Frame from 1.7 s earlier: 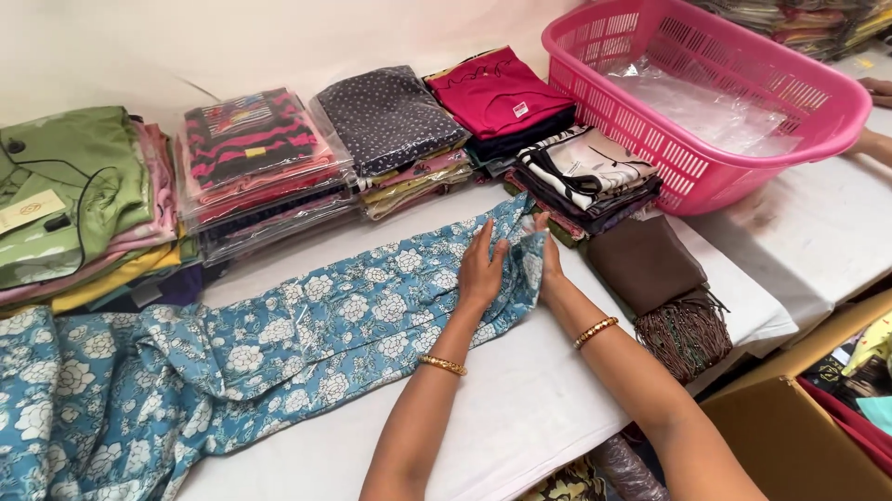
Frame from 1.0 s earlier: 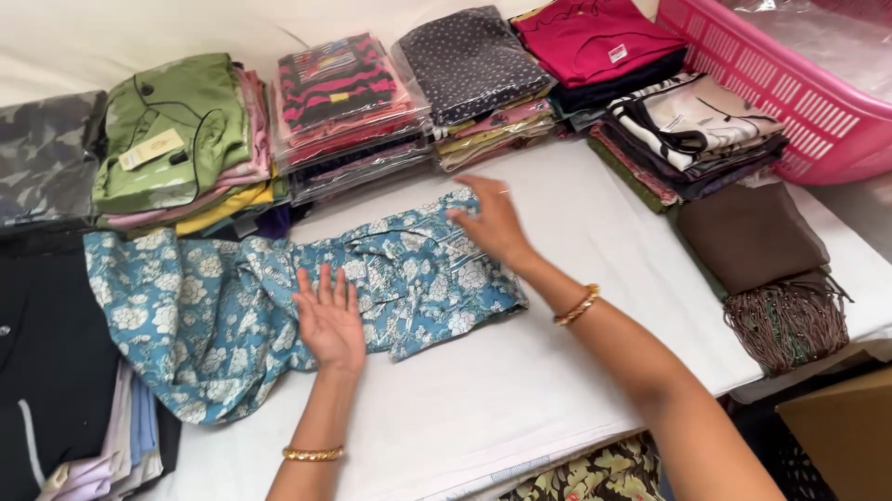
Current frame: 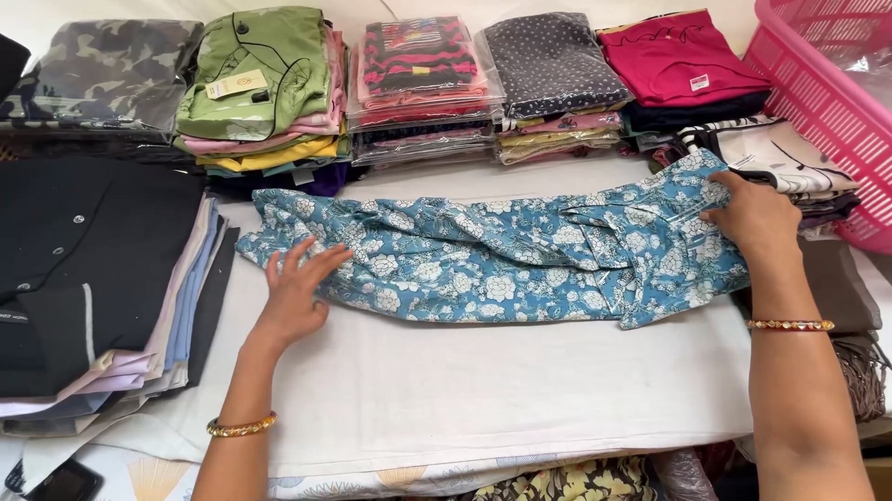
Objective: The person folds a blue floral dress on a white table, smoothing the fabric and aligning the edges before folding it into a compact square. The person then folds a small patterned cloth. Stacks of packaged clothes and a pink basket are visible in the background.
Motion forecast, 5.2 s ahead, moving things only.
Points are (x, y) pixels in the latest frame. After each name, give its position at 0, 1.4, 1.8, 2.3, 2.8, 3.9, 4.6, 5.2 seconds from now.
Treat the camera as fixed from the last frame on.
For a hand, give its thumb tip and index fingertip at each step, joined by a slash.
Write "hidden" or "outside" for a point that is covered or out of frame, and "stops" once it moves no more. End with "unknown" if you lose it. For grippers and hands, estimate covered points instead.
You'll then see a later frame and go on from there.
blue floral dress: (502, 255) (531, 272) (529, 264) (531, 260) (523, 249) (534, 237) (530, 221) (524, 226)
left hand: (323, 301)/(350, 253) (271, 261)/(287, 234) (321, 234)/(303, 193) (266, 201)/(272, 193) (287, 241)/(263, 208) (359, 322)/(363, 288) (292, 240)/(282, 235) (307, 324)/(297, 268)
right hand: (703, 218)/(718, 177) (527, 253)/(506, 247) (531, 197)/(523, 182) (540, 188)/(539, 178) (532, 240)/(527, 229) (476, 283)/(452, 264) (355, 167)/(367, 157) (505, 290)/(480, 272)

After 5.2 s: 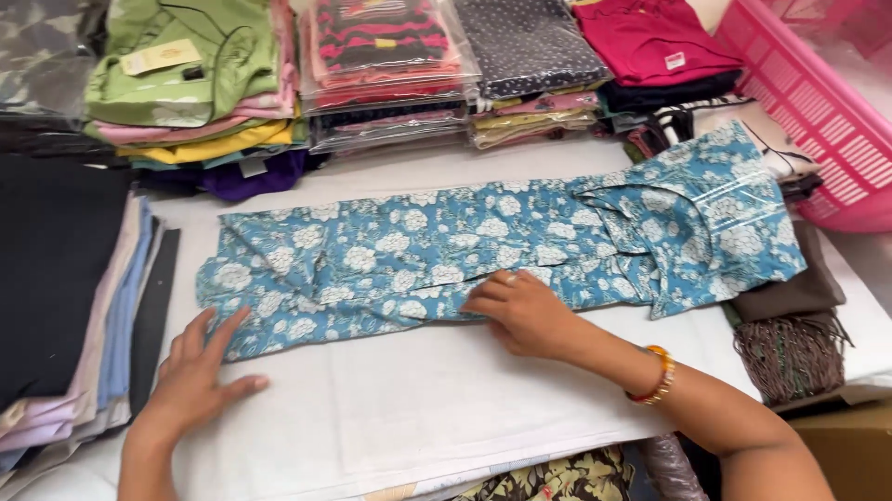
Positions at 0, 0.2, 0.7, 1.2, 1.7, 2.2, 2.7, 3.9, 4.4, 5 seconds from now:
blue floral dress: (509, 250) (495, 254) (519, 268) (499, 266) (515, 264) (524, 262) (478, 283) (485, 278) (453, 278) (463, 269)
left hand: (264, 376)/(246, 309) (247, 363)/(246, 339) (226, 373)/(242, 355) (253, 322)/(236, 285) (199, 340)/(159, 299) (225, 337)/(157, 303) (187, 331)/(153, 296) (410, 353)/(411, 299) (170, 407)/(161, 375) (200, 351)/(128, 329)
right hand: (492, 324)/(465, 307) (597, 311)/(575, 290) (585, 315)/(563, 297) (480, 324)/(447, 308) (529, 286)/(512, 274) (488, 327)/(468, 280) (559, 261)/(554, 233) (550, 336)/(522, 294) (356, 345)/(322, 325) (360, 334)/(329, 320)

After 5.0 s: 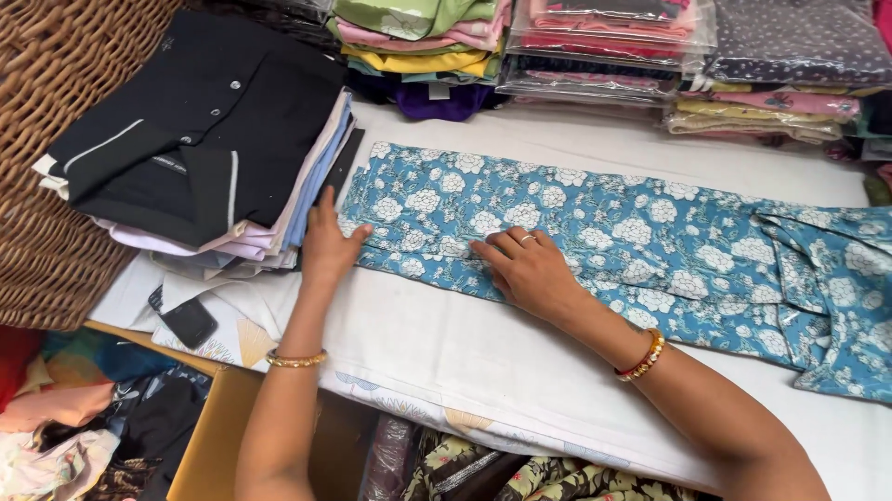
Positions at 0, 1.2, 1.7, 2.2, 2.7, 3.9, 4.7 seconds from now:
blue floral dress: (620, 253) (765, 293) (688, 278) (623, 263) (640, 267) (625, 264) (783, 301)
left hand: (371, 228)/(333, 189) (548, 209)/(543, 179) (511, 220)/(520, 162) (455, 220)/(456, 176) (494, 197)/(506, 142) (399, 208)/(400, 169) (715, 248)/(732, 214)
right hand: (499, 269)/(479, 244) (690, 270)/(696, 241) (679, 268)/(690, 236) (712, 249)/(718, 228) (662, 270)/(686, 222) outside (794, 286)/(797, 266)

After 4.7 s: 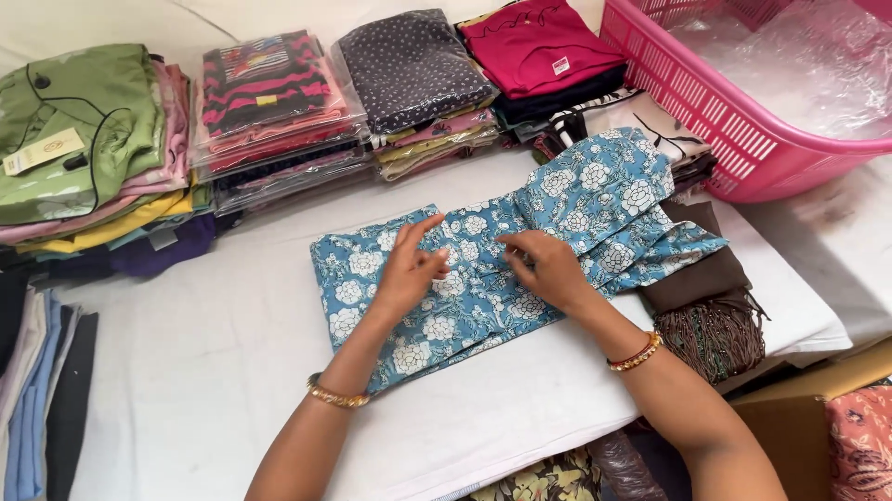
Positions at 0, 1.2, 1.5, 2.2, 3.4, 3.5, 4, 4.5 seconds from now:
blue floral dress: (509, 264) (504, 262) (479, 274) (498, 279) (512, 276) (514, 274) (502, 278) (506, 272)
left hand: (445, 252)/(442, 219) (389, 313)/(368, 260) (348, 316)/(339, 277) (575, 168)/(573, 147) (464, 257)/(481, 250) (425, 271)/(452, 262) (505, 235)/(522, 216) (583, 188)/(586, 173)
right hand: (509, 250)/(502, 235) (614, 243)/(626, 220) (652, 260)/(693, 219) (654, 267)/(680, 237) (673, 271)/(694, 233) (672, 272)/(693, 233) (669, 270)/(715, 227) (665, 272)/(722, 227)

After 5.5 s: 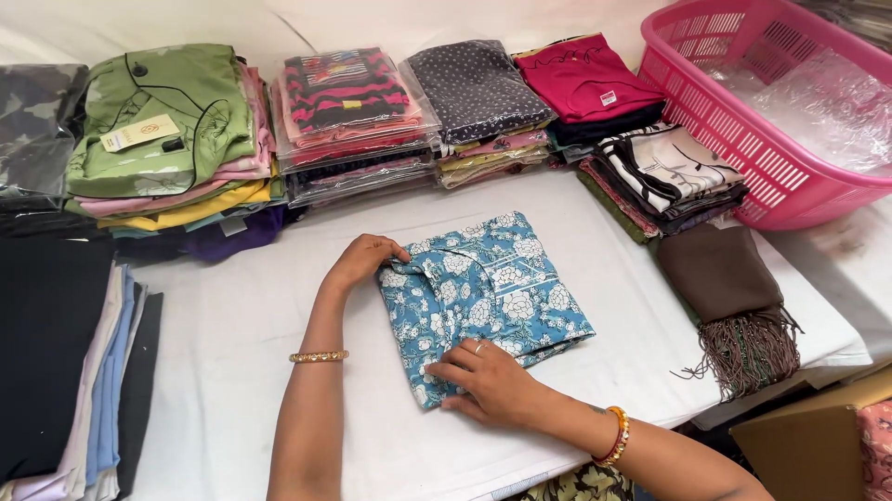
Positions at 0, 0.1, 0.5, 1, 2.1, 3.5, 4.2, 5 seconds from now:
blue floral dress: (484, 302) (483, 301) (484, 298) (510, 260) (489, 305) (499, 301) (491, 304) (504, 299)
left hand: (392, 249)/(404, 256) (404, 245)/(401, 250) (419, 264)/(423, 241) (429, 308)/(433, 279) (472, 269)/(470, 240) (433, 371)/(448, 346) (480, 262)/(462, 228) (417, 308)/(401, 277)
right hand: (448, 401)/(430, 368) (461, 400)/(435, 363) (525, 320)/(509, 312) (590, 254)/(578, 248) (527, 268)/(523, 231) (575, 344)/(559, 320) (507, 277)/(511, 235) (575, 308)/(578, 272)

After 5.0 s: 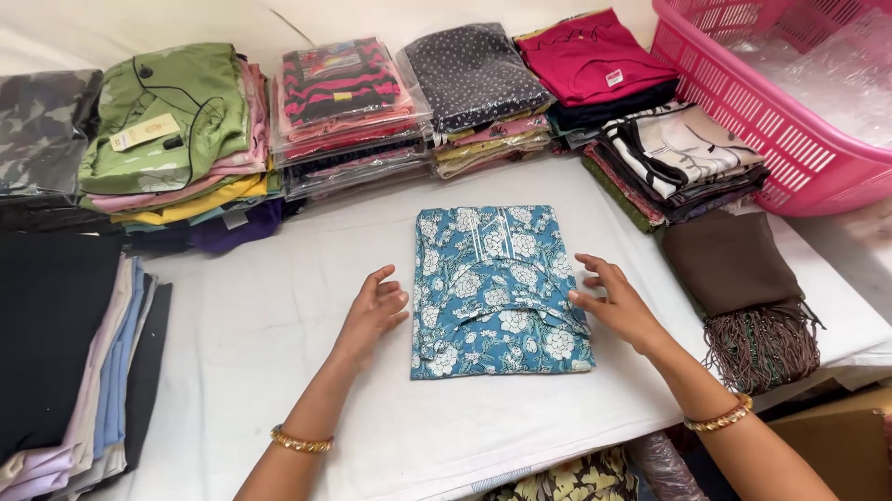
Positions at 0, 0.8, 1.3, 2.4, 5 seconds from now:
blue floral dress: (498, 289) (500, 293) (478, 289) (172, 110) hidden
left hand: (407, 299)/(394, 268) (436, 297)/(429, 272) (410, 312)/(403, 260) (103, 160)/(65, 86) unknown
right hand: (569, 298)/(575, 261) (561, 274)/(551, 249) (551, 296)/(538, 238) (286, 135)/(249, 32) (513, 304)/(498, 271)

